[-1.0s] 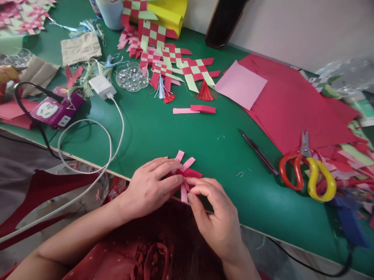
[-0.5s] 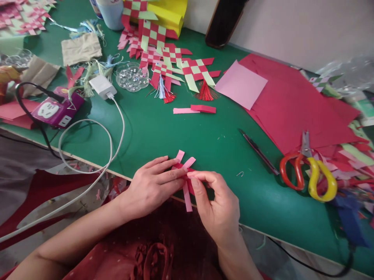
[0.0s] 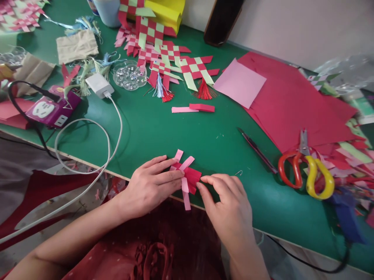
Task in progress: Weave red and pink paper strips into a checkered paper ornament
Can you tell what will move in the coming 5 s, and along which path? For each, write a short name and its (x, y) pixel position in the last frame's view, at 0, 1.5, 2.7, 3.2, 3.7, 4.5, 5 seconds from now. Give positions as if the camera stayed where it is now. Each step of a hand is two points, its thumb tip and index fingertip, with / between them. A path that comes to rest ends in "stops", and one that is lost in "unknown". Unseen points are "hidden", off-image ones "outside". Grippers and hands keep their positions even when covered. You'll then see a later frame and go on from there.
right hand: (202, 183)/(203, 181) (200, 181)/(198, 184) (189, 167)/(186, 169) (189, 172)/(185, 176) (188, 173)/(184, 178) (200, 182)/(192, 178) (200, 183)/(191, 181)

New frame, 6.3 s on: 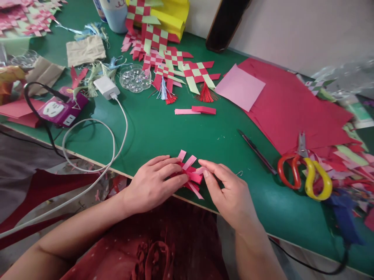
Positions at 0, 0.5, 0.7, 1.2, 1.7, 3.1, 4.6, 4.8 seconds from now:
left hand: (181, 181)/(187, 177) (183, 181)/(183, 178) (183, 182)/(182, 180) (178, 180)/(184, 180) (180, 181)/(187, 177) (181, 180)/(186, 178) (191, 177)/(191, 177) (189, 177)/(189, 179)
right hand: (207, 171)/(197, 161) (199, 166)/(195, 152) (209, 175)/(201, 162) (192, 168)/(191, 168) (200, 180)/(196, 176) (195, 186)/(191, 178) (204, 186)/(201, 178) (210, 173)/(206, 168)

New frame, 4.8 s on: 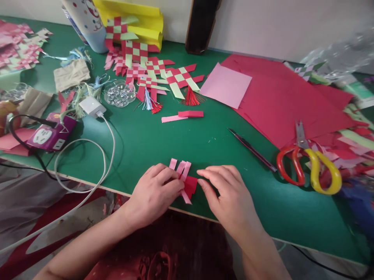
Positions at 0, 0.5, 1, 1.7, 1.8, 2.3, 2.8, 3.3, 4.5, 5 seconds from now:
red and pink woven paper strips: (183, 181) (184, 180) (183, 181) (184, 181) (184, 180) (183, 180) (182, 180) (183, 182) (181, 179) (178, 173)
left hand: (181, 187)/(182, 188) (182, 186)/(181, 183) (181, 186)/(180, 190) (181, 187)/(183, 185) (181, 187)/(182, 187) (181, 186)/(181, 189) (182, 186)/(182, 179) (181, 186)/(180, 189) (183, 187)/(187, 183) (181, 185)/(179, 191)
right hand: (202, 180)/(198, 174) (196, 179)/(195, 181) (196, 179)/(196, 184) (199, 176)/(194, 175) (197, 172)/(192, 166) (190, 165)/(189, 161) (192, 185)/(190, 189) (197, 181)/(196, 182) (191, 168)/(186, 166) (182, 183)/(174, 179)

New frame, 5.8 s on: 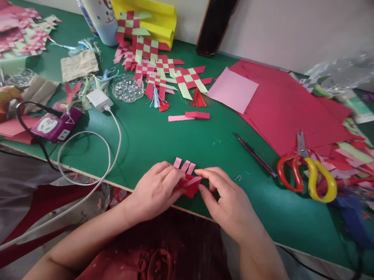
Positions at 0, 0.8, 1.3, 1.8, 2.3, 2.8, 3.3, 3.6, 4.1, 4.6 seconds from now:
right hand: (203, 183)/(195, 173) (195, 176)/(192, 179) (195, 180)/(192, 181) (191, 177)/(191, 180) (191, 191)/(190, 192) (197, 181)/(198, 183) (195, 177)/(194, 179) (194, 185)/(191, 167) (194, 174)/(191, 163) (191, 172)/(191, 160)

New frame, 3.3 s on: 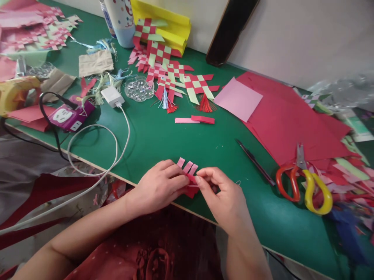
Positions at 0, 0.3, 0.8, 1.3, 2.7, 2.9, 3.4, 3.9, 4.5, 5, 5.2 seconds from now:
left hand: (190, 187)/(187, 185) (189, 188)/(190, 182) (189, 186)/(186, 183) (183, 183)/(184, 182) stops
right hand: (197, 177)/(197, 179) (197, 183)/(194, 167) (196, 175)/(194, 164) (194, 172)/(194, 161) (197, 184)/(195, 168) (205, 174)/(204, 171) (200, 169)/(199, 173) (202, 177)/(199, 175) (199, 176)/(197, 180) (198, 183)/(195, 185) (197, 186)/(195, 186)

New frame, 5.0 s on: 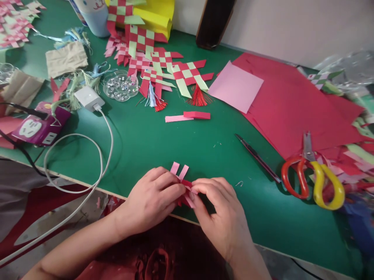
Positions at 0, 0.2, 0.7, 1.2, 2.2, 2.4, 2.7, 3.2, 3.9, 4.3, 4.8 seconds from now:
left hand: (178, 193)/(182, 194) (180, 193)/(185, 190) (182, 194)/(186, 189) (180, 193)/(186, 189) (182, 193)/(183, 189) (183, 193)/(185, 187) (180, 193)/(183, 189) (179, 192)/(183, 187) (179, 191)/(184, 168) (183, 193)/(188, 185) (182, 194)/(186, 185)
right hand: (195, 191)/(192, 193) (194, 194)/(191, 196) (201, 187)/(198, 180) (202, 187)/(196, 191) (194, 193)/(185, 187) (190, 190)/(186, 189) (193, 189)/(191, 193) (192, 193)/(187, 195) (194, 176)/(194, 169) (209, 179)/(203, 176) (199, 179)/(196, 181)

